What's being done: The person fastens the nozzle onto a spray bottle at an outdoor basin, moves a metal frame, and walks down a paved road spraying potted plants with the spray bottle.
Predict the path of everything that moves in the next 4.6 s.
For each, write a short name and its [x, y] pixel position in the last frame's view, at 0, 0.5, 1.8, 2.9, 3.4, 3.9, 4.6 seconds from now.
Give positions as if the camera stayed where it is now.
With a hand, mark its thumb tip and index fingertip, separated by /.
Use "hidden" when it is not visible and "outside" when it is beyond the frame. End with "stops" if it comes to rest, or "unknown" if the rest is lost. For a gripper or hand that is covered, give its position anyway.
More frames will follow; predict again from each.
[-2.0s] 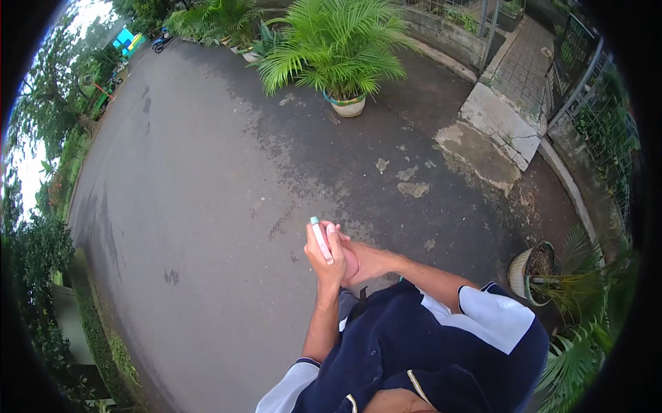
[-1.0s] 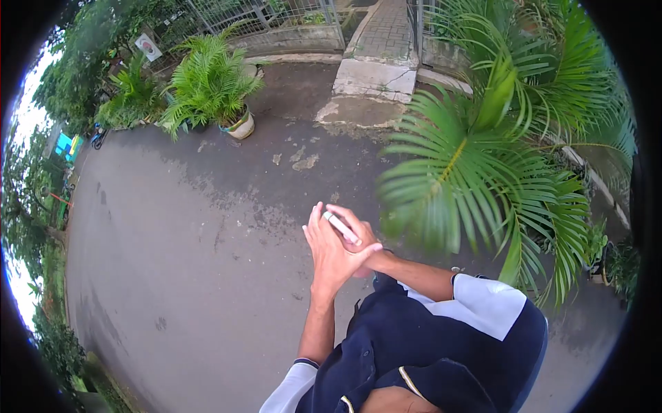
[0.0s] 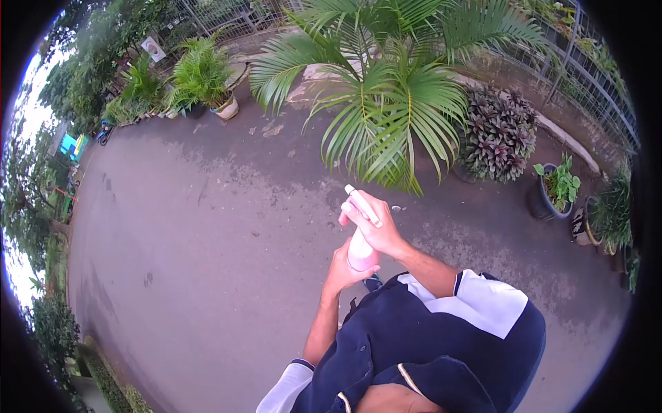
pink spray bottle with white nozzle: [363, 234] [467, 317] [591, 355] hidden hidden hidden hidden
left hand: [378, 268]/[366, 240] [464, 336]/[460, 311] [580, 366]/[582, 349] unknown
right hand: [340, 207]/[345, 210] [468, 306]/[469, 304] unknown

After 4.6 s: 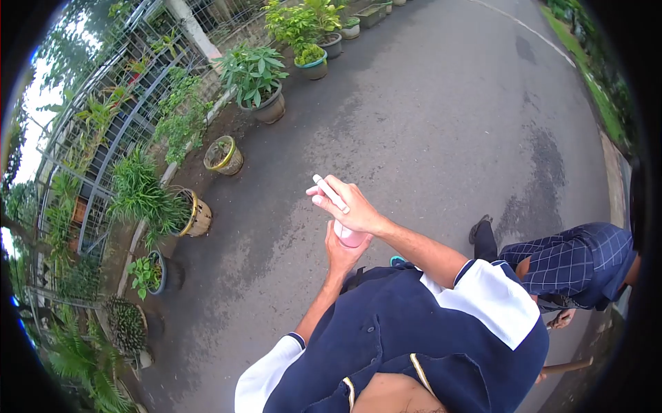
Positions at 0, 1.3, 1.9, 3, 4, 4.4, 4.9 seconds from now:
pink spray bottle with white nozzle: [344, 218] [172, 410] [139, 411] [125, 398] [111, 360] [108, 336] [114, 302]
left hand: [371, 236]/[348, 220] outside/[182, 399] outside/[145, 407] [132, 401]/[125, 391] [120, 366]/[115, 353] [119, 342]/[115, 327] [114, 305]/[121, 307]
right hand: [316, 196]/[323, 195] [150, 410]/[158, 411] [125, 408]/[130, 409] [117, 395]/[120, 396] [106, 352]/[109, 353] [104, 329]/[107, 329] [111, 295]/[115, 297]

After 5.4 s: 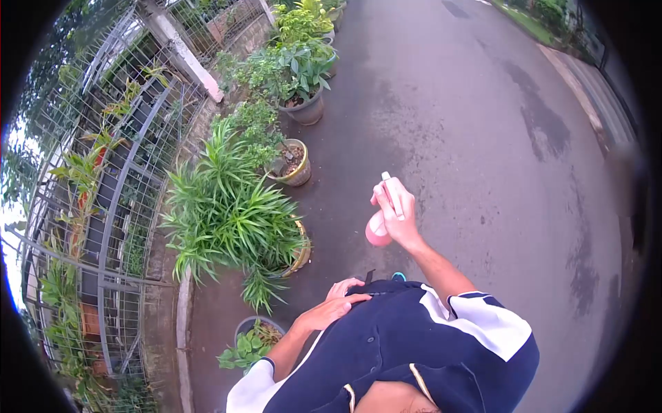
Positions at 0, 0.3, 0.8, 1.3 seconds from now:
pink spray bottle with white nozzle: [384, 219] [363, 126] [353, 54] [365, 17]
left hand: [350, 298]/[368, 291] [345, 204]/[359, 208] [330, 94]/[344, 106] [338, 36]/[348, 45]
right hand: [376, 176]/[377, 181] [355, 104]/[357, 110] [351, 43]/[352, 47] [361, 11]/[361, 14]

